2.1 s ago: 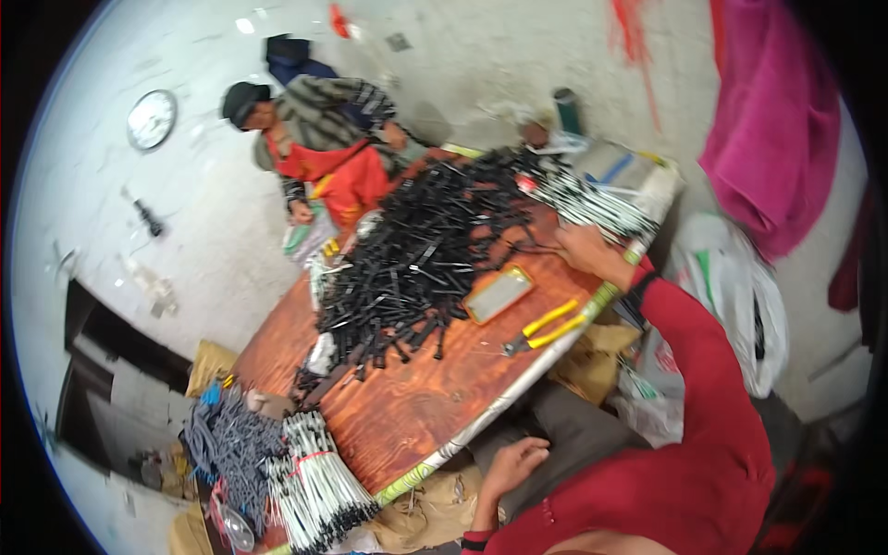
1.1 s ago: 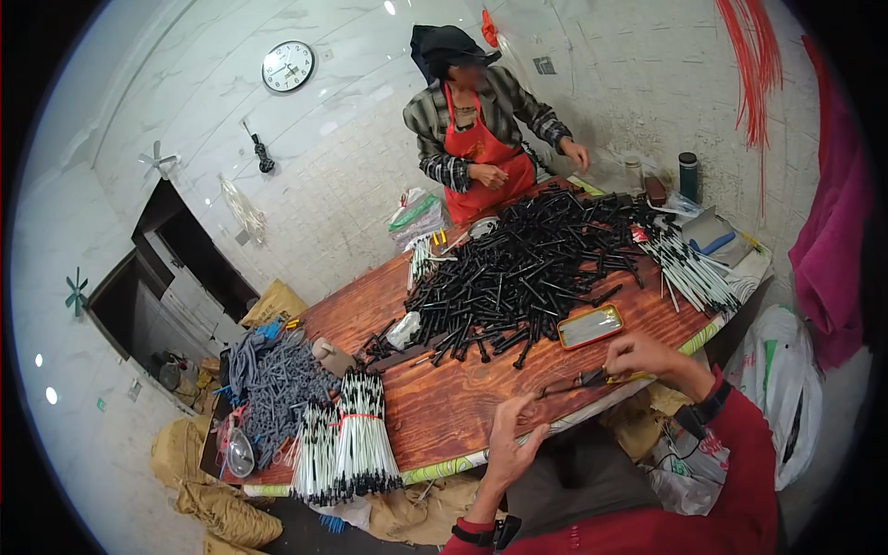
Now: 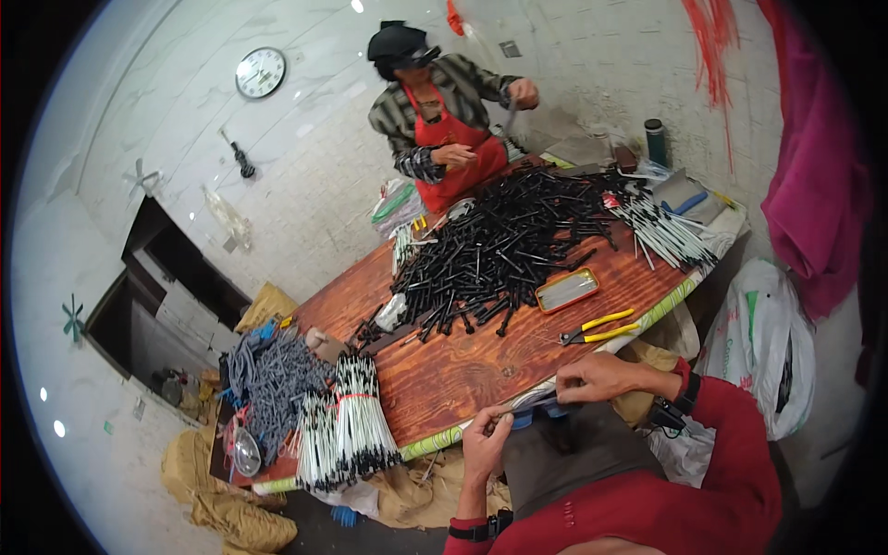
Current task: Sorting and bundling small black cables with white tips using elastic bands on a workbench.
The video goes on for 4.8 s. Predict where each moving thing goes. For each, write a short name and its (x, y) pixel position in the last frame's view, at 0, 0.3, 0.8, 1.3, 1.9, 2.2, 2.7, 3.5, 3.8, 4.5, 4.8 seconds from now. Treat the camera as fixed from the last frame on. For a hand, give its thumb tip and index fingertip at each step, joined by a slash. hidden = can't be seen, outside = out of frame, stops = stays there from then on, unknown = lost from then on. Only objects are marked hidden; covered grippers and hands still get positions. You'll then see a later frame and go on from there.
black-framed eyeglasses: (538, 409) (544, 405) (547, 398) (553, 389) (555, 412) (556, 400) (551, 393) (531, 414) (540, 429) (534, 501) (462, 504)
left hand: (510, 416)/(509, 410) (522, 419)/(519, 410) (524, 420)/(522, 405) (529, 422)/(529, 415) (528, 415)/(535, 424) (527, 405)/(538, 393) (509, 407)/(511, 401) (406, 478)/(394, 470) (424, 508)/(411, 499) (338, 539)/(321, 530) (337, 542)/(339, 532)
right hand: (563, 402)/(564, 392) (566, 396)/(570, 383) (570, 377)/(570, 365) (569, 361)/(577, 347) (575, 383)/(568, 376) (579, 379)/(567, 372) (582, 373)/(564, 369) (603, 382)/(604, 379) (622, 408)/(623, 406) (744, 412)/(744, 408) (563, 516)/(557, 513)

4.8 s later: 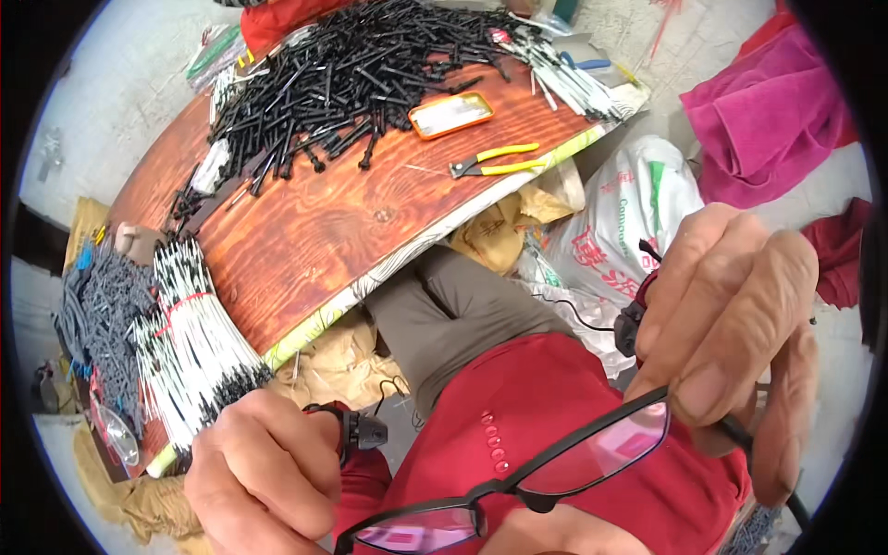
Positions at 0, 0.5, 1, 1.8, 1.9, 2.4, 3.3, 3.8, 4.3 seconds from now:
handful of white ribs with black tips: hidden hidden hidden hidden hidden hidden (462, 129) (451, 135) (433, 130)
right hand: (663, 431)/(667, 433) (573, 254)/(563, 240) (667, 182)/(658, 172) (564, 97)/(581, 74) (558, 100)/(572, 75) (564, 99)/(571, 85) (522, 163)/(518, 169) (510, 163)/(502, 176) (500, 166)/(499, 176)

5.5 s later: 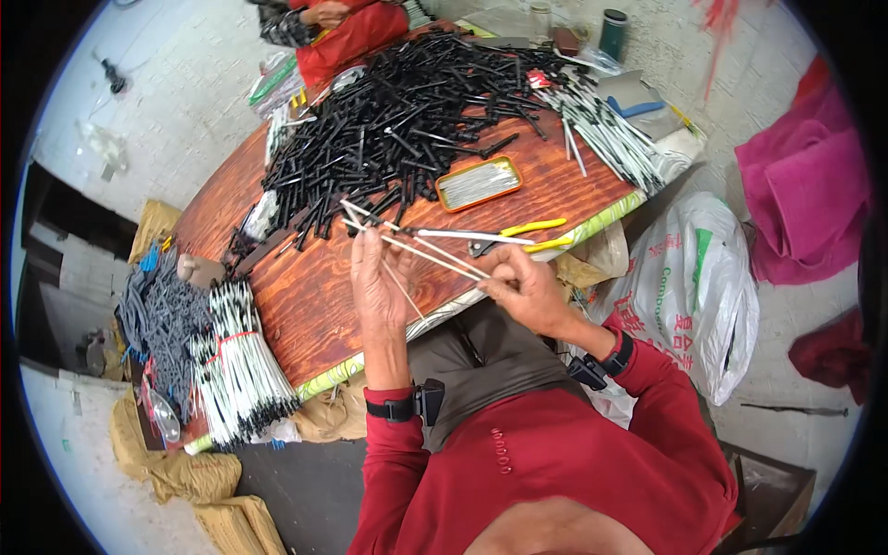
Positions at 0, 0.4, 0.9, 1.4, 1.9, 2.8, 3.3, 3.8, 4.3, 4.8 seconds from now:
handful of white ribs with black tips: (423, 250) (422, 271) (412, 301) (412, 307) (415, 309) (419, 309) (413, 299) (404, 296) (414, 336) (416, 322)
white hinged rib with black tips: hidden hidden hidden hidden hidden (630, 162) (454, 248) (434, 264) (431, 321) hidden
left hand: (364, 235)/(369, 225) (366, 246)/(373, 237) (362, 260)/(376, 246) (371, 262)/(385, 251) (374, 260)/(387, 250) (374, 261)/(386, 253) (376, 256)/(378, 242) (371, 258)/(371, 243) (347, 291)/(368, 281) (346, 271)/(367, 263)
right hand: (486, 279)/(491, 268) (475, 291)/(475, 304) (571, 150)/(580, 149) (579, 172)/(585, 170) (611, 139)/(615, 139) (639, 197)/(639, 194) (499, 278)/(497, 274) (496, 283)/(481, 290) (504, 317)/(501, 318) (599, 191)/(606, 193)

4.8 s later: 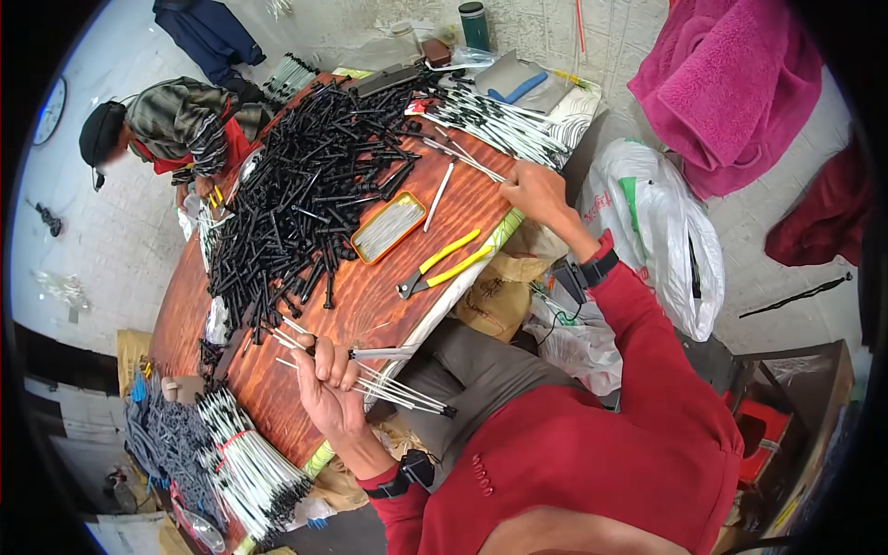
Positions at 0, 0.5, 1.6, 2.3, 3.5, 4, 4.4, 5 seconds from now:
handful of white ribs with black tips: (368, 377) (369, 343) (359, 353) (364, 362) (389, 369) stops
white hinged rib with black tips: (465, 158) (382, 287) (360, 324) hidden hidden hidden hidden hidden
loose pile of white ribs: (499, 125) (499, 125) (499, 125) (481, 119) (464, 177) (460, 192) stops
tangled white hinged ribs: hidden hidden hidden hidden hidden (484, 158) (474, 136) (422, 135)
left hand: (291, 352)/(305, 340) (306, 309)/(316, 298) (283, 335)/(286, 312) (284, 343)/(293, 333) (314, 342)/(319, 333) (319, 340)/(321, 327) (313, 342)/(318, 334) (316, 344)/(321, 337)
right hand: (511, 184)/(519, 182) (463, 276)/(467, 272) (421, 334)/(424, 333) (491, 150)/(508, 114) (464, 192)/(479, 160) (516, 173)/(531, 178) (522, 145)/(524, 153) (495, 142)/(481, 135)

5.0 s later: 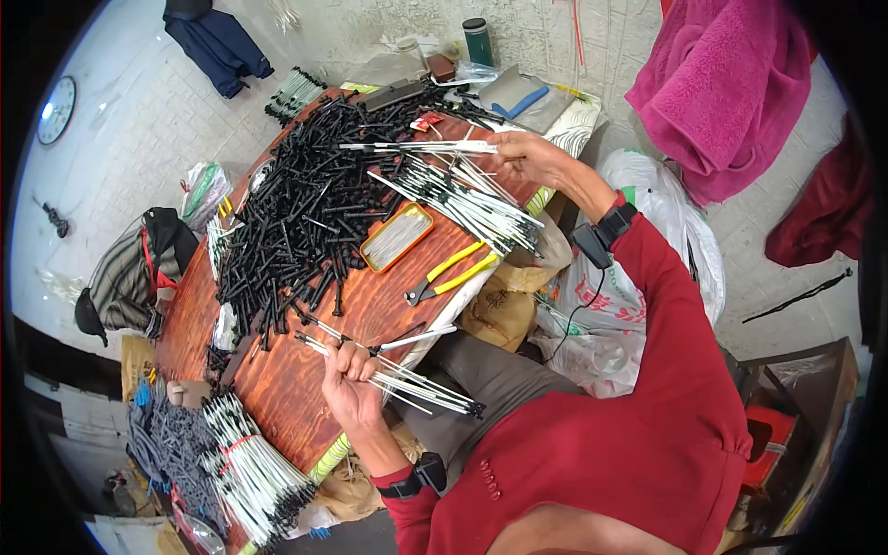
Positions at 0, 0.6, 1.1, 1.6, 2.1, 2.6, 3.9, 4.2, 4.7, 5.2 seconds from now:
tangled white hinged ribs: (430, 147) (448, 151) (453, 151) (436, 147) (453, 117) (448, 156) (430, 115) (442, 120) (460, 126) (451, 104)
left hand: (325, 348)/(330, 341) (329, 337)/(334, 330) (331, 337)/(335, 329) (332, 348)/(337, 339) (335, 338)/(342, 330) (342, 341)/(350, 334) (354, 338)/(354, 333) (367, 342)/(367, 338) (360, 338)/(363, 339) (349, 347)/(355, 343)
right hand: (500, 155)/(487, 148) (498, 154)/(491, 150) (488, 163)/(485, 158) (449, 147)/(452, 144) (465, 114)/(472, 111) (461, 158)/(464, 163) (483, 114)/(488, 110) (486, 112)/(488, 101) (509, 111)/(504, 104) (499, 92)/(506, 87)

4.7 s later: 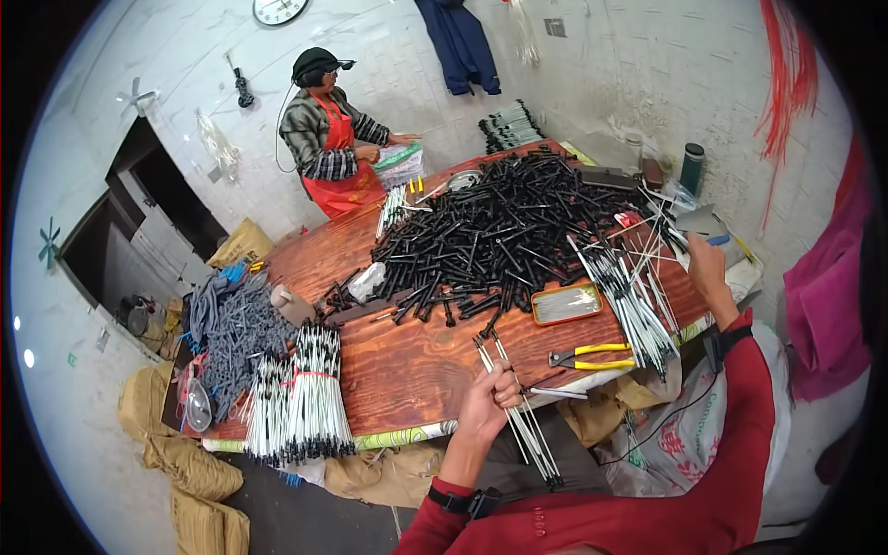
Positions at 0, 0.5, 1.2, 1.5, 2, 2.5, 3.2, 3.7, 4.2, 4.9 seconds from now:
handful of white ribs with black tips: (522, 413) (513, 417) (517, 418) (519, 418) (522, 418) (526, 420) (576, 409) (586, 375) (568, 339) (481, 387)
tangled white hinged ribs: (652, 239) (655, 217) (643, 262) (645, 261) (669, 218) (678, 232) (665, 277) (664, 258) (642, 287) (649, 273)
left hand: (498, 366)/(501, 368) (485, 368)/(493, 367) (485, 367)/(494, 367) (488, 367)/(498, 367) (492, 365)/(502, 364) (500, 361)/(509, 359) (561, 339)/(572, 340) (582, 308)/(587, 310) (541, 264)/(544, 275) (399, 332)/(411, 360)
right hand: (694, 245)/(693, 237) (694, 225)/(701, 223) (673, 272)/(672, 264) (666, 283)/(666, 276) (685, 249)/(681, 248) (691, 258)/(692, 255) (685, 308)/(688, 309) (680, 313)/(677, 306) (653, 309)/(656, 293) (672, 249)/(675, 238)

